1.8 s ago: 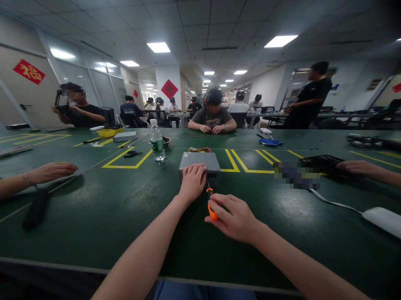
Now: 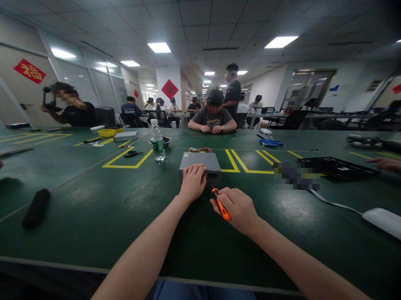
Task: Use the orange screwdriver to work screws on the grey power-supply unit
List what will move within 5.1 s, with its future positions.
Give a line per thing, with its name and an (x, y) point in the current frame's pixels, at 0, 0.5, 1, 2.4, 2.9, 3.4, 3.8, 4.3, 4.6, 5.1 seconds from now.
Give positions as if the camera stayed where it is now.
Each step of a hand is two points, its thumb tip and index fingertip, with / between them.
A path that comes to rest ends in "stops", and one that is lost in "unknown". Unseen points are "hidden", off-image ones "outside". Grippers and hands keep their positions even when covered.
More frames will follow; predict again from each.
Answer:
orange and black screwdriver: (218, 198) (220, 197) (233, 196) (228, 198) (228, 196) stops
right hand: (229, 200)/(233, 203) (232, 199)/(236, 202) (247, 197)/(249, 200) (236, 211)/(239, 201) (237, 214)/(241, 208) (236, 223)/(238, 205) (239, 223)/(235, 206) (240, 216)/(240, 208) (241, 217)/(236, 204) (240, 208)/(236, 201)

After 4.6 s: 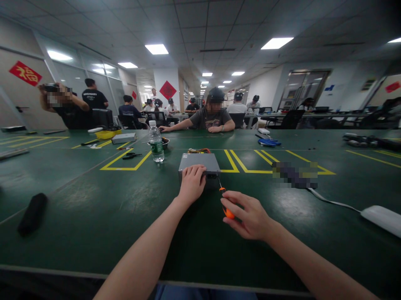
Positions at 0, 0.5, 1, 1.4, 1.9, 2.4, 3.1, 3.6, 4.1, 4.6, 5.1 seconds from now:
orange and black screwdriver: (224, 196) (226, 195) (228, 196) (227, 196) (228, 195) (229, 194) (231, 194) (230, 196) (231, 193) (235, 195) (230, 199)
right hand: (242, 218)/(236, 205) (240, 209)/(236, 202) (239, 209)/(242, 196) (235, 207)/(244, 202) (237, 203)/(247, 202) (240, 203)/(248, 196) (250, 204)/(248, 199) (250, 205)/(247, 204) (252, 203)/(248, 199) (250, 202)/(254, 204) (243, 196)/(242, 201)

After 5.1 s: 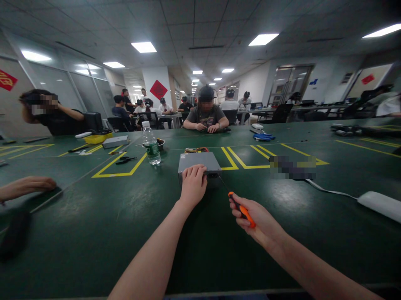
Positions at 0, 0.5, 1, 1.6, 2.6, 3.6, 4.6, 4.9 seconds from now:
orange and black screwdriver: (235, 200) (232, 200) (223, 202) (223, 202) (220, 199) (215, 205) stops
left hand: (218, 176)/(222, 170) (218, 176)/(222, 170) (219, 176)/(222, 170) (218, 176)/(222, 170) (223, 179)/(227, 177) (219, 177)/(222, 168) stops
right hand: (248, 196)/(247, 201) (246, 196)/(243, 200) (236, 196)/(232, 204) (235, 196)/(232, 203) (245, 222)/(231, 221) (235, 229)/(222, 223) (232, 232)/(226, 216) (234, 234)/(223, 213)

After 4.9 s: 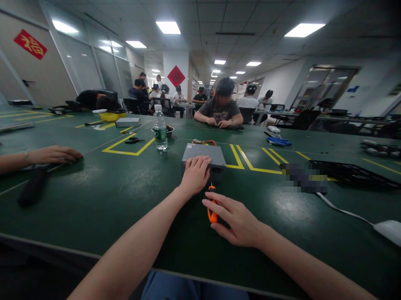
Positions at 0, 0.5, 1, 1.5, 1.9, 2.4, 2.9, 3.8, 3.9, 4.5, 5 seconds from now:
orange and black screwdriver: (212, 195) (213, 195) (228, 198) (231, 195) (229, 195) stops
right hand: (228, 225)/(219, 204) (225, 225)/(219, 203) (243, 226)/(237, 209) (248, 217)/(240, 203) (246, 221)/(237, 202) (245, 223)/(236, 203) (246, 222)/(236, 202) (242, 224)/(237, 204) (242, 224)/(233, 203) (241, 224)/(236, 207) (244, 222)/(237, 207)

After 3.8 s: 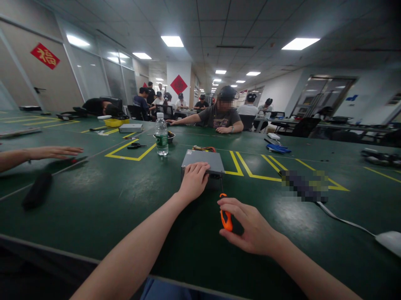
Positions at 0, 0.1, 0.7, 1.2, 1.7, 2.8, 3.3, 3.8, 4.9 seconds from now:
orange and black screwdriver: (224, 203) (224, 202) (223, 201) (224, 201) (224, 202) (224, 201) (217, 203) (215, 201) (214, 199)
right hand: (239, 230)/(234, 210) (239, 231)/(230, 210) (238, 230)/(233, 213) (240, 228)/(234, 213) (238, 229)/(236, 213) (238, 229)/(233, 209) (234, 230)/(230, 211) (230, 229)/(227, 210) (227, 227)/(227, 212)

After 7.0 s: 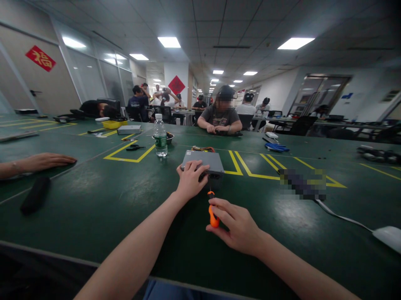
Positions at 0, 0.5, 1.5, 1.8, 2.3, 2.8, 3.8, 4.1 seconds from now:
orange and black screwdriver: (212, 200) (212, 200) (211, 202) (213, 201) (211, 200) (219, 200) (229, 199) (226, 200)
right hand: (225, 229)/(224, 213) (225, 231)/(225, 215) (225, 231)/(217, 210) (225, 234)/(226, 208) (226, 231)/(222, 208) (237, 226)/(234, 208) (248, 220)/(245, 205) (243, 222)/(238, 208)

